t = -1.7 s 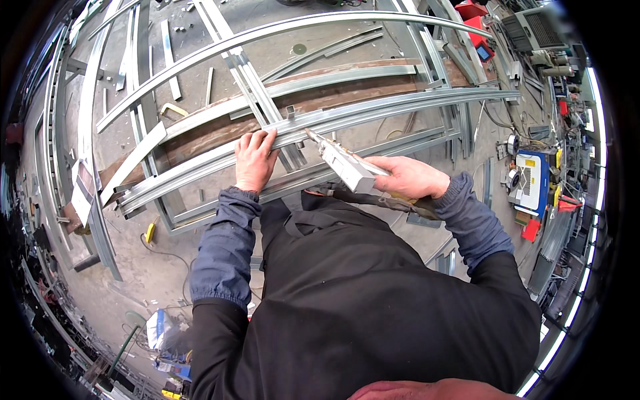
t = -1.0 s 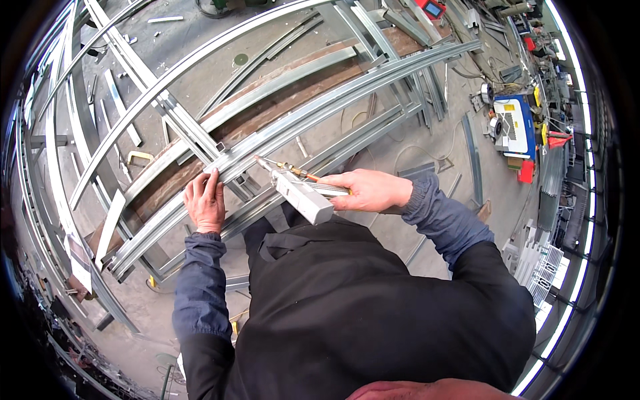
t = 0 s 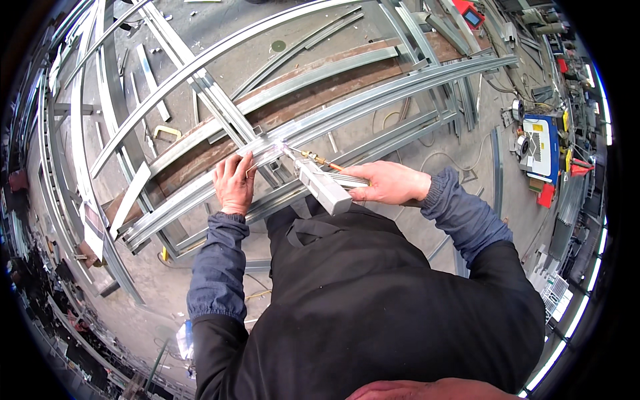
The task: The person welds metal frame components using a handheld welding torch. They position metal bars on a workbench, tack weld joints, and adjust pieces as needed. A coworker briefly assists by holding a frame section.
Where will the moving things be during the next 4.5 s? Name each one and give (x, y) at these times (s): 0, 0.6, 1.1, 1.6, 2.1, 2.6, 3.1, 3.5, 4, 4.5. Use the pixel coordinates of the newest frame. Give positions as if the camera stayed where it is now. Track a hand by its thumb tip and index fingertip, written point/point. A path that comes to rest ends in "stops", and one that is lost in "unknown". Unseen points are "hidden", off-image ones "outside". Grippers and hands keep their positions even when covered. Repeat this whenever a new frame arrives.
silver welding gun with yellow-taped handle: (329, 189) (331, 187) (332, 187) (332, 187) (334, 185) (402, 91) (334, 75) (314, 89) (311, 88) (309, 88)
left hand: (255, 168)/(250, 152) (254, 168)/(249, 152) (254, 168)/(249, 152) (256, 168)/(249, 153) (260, 167)/(252, 151) (257, 174)/(250, 153) (255, 178)/(246, 157) stops
right hand: (349, 198)/(339, 173) (350, 196)/(340, 171) (351, 195)/(340, 171) (351, 196)/(340, 173) (353, 199)/(342, 171) (424, 103)/(399, 102) (352, 69)/(353, 90) (327, 79)/(337, 104) (322, 77)/(331, 105) (321, 79)/(336, 100)

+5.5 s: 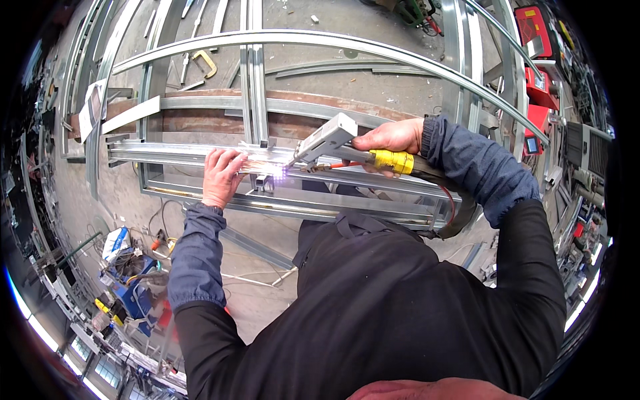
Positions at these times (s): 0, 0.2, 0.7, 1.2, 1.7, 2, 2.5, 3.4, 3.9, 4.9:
silver welding gun with yellow-taped handle: (335, 137) (333, 141) (361, 174) (512, 209) (510, 235) (485, 241) (493, 236) (508, 242) (500, 238) (500, 236)
left hand: (243, 173)/(246, 153) (241, 173)/(244, 156) (245, 170)/(247, 151) (243, 171)/(242, 148) (452, 199)/(461, 182) (448, 194)/(456, 178) (445, 191)/(452, 177) (469, 194)/(474, 184) (470, 195)/(483, 191) (471, 195)/(482, 190)
right hand: (350, 140)/(359, 165) (352, 145)/(353, 165) (381, 186)/(364, 192) (513, 232)/(489, 209) (506, 250)/(500, 239) (489, 257)/(487, 237) (492, 254)/(489, 238) (507, 254)/(498, 237) (498, 249)/(490, 231) (496, 246)/(489, 232)

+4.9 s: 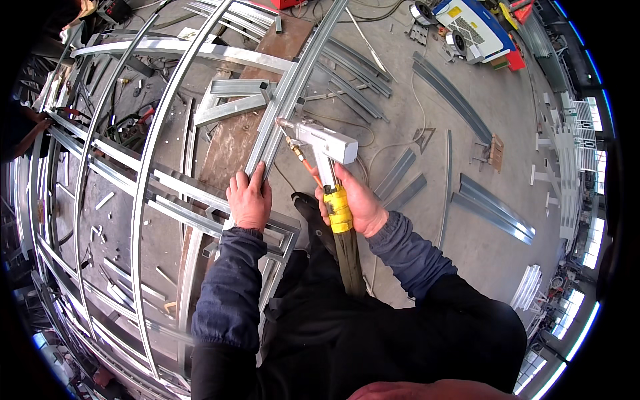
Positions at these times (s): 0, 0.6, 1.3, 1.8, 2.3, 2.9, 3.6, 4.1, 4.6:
silver welding gun with yellow-taped handle: (326, 148) (324, 151) (325, 153) (325, 154) (325, 152) (486, 56) hidden (277, 10) (283, 49)
right hand: (339, 162)/(312, 174) (337, 166)/(312, 177) (336, 169)/(311, 178) (337, 169)/(312, 178) (340, 169)/(318, 178) (450, 86)/(456, 32) unknown

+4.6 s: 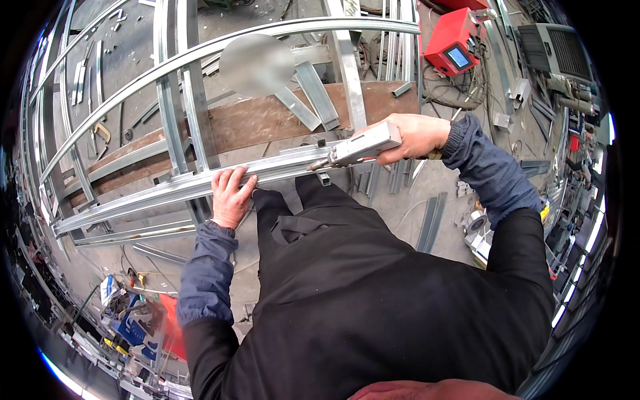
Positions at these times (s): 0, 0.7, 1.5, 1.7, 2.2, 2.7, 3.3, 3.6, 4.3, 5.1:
silver welding gun with yellow-taped handle: (370, 144) (355, 138) (352, 136) (353, 137) (353, 138) (450, 143) (477, 236) (465, 225) (452, 200) (452, 197)
left hand: (249, 190)/(254, 177) (249, 188)/(255, 177) (251, 190)/(255, 178) (252, 191)/(255, 178) (250, 189)/(254, 177) (248, 185)/(251, 175) (398, 168)/(411, 131) (406, 154)/(400, 134) (400, 150)/(394, 135) (402, 149)/(394, 134)
right hand: (378, 163)/(362, 146) (363, 159)/(350, 145) (362, 156)/(352, 147) (361, 156)/(351, 145) (362, 156)/(356, 147) (440, 169)/(437, 125) (464, 235)/(472, 225) (455, 227)/(471, 212) (447, 203)/(451, 190) (448, 195)/(448, 185)

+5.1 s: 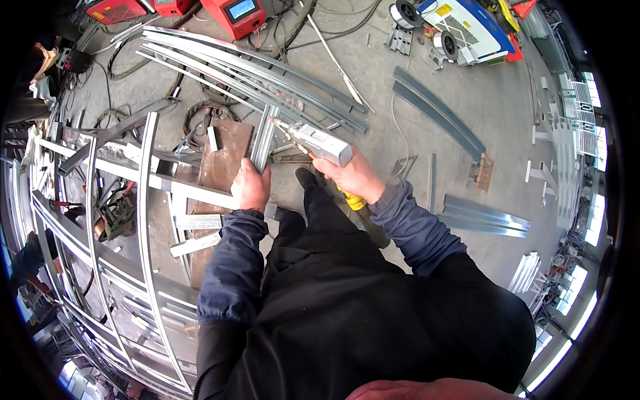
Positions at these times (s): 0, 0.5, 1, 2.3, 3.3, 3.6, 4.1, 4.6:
silver welding gun with yellow-taped handle: (326, 149) (325, 148) (324, 149) (321, 151) (331, 147) (336, 79) (279, 46) (270, 59)
left hand: (269, 166)/(250, 169) (267, 164)/(249, 170) (268, 165)/(249, 168) (269, 165)/(251, 168) (270, 163)/(253, 166) (277, 166)/(261, 165) (281, 176)/(265, 174) (284, 182)/(266, 177)
right hand: (314, 161)/(310, 146) (314, 161)/(310, 150) (311, 163)/(309, 151) (310, 165)/(308, 149) (321, 164)/(319, 139) (332, 108)/(328, 96) (299, 54)/(295, 57) (289, 57)/(283, 66)

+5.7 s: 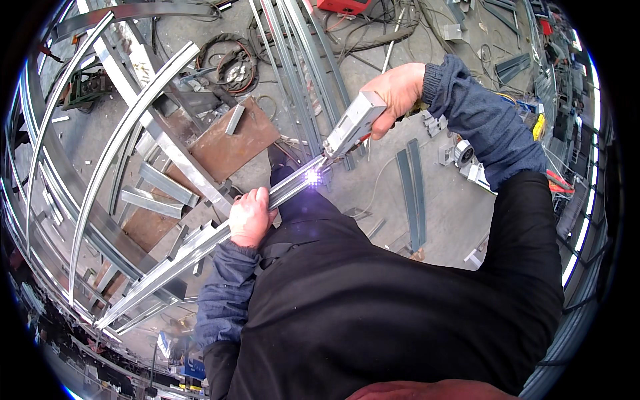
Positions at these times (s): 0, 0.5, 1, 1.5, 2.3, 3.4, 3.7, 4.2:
silver welding gun with yellow-taped handle: (357, 122) (360, 122) (363, 122) (402, 100) (352, 239) (387, 110) (370, 93) (276, 71)
left hand: (274, 212)/(263, 199) (274, 211)/(263, 198) (273, 212)/(263, 200) (274, 208)/(263, 196) (306, 292)/(308, 259) (187, 266)/(170, 252) (183, 260)/(162, 241) (178, 265)/(156, 241)
right hand: (381, 143)/(350, 138) (382, 144)/(357, 140) (386, 143)/(364, 137) (411, 129)/(394, 110) (320, 266)/(323, 231) (330, 200)/(331, 197) (323, 163)/(324, 161) (277, 161)/(276, 159)

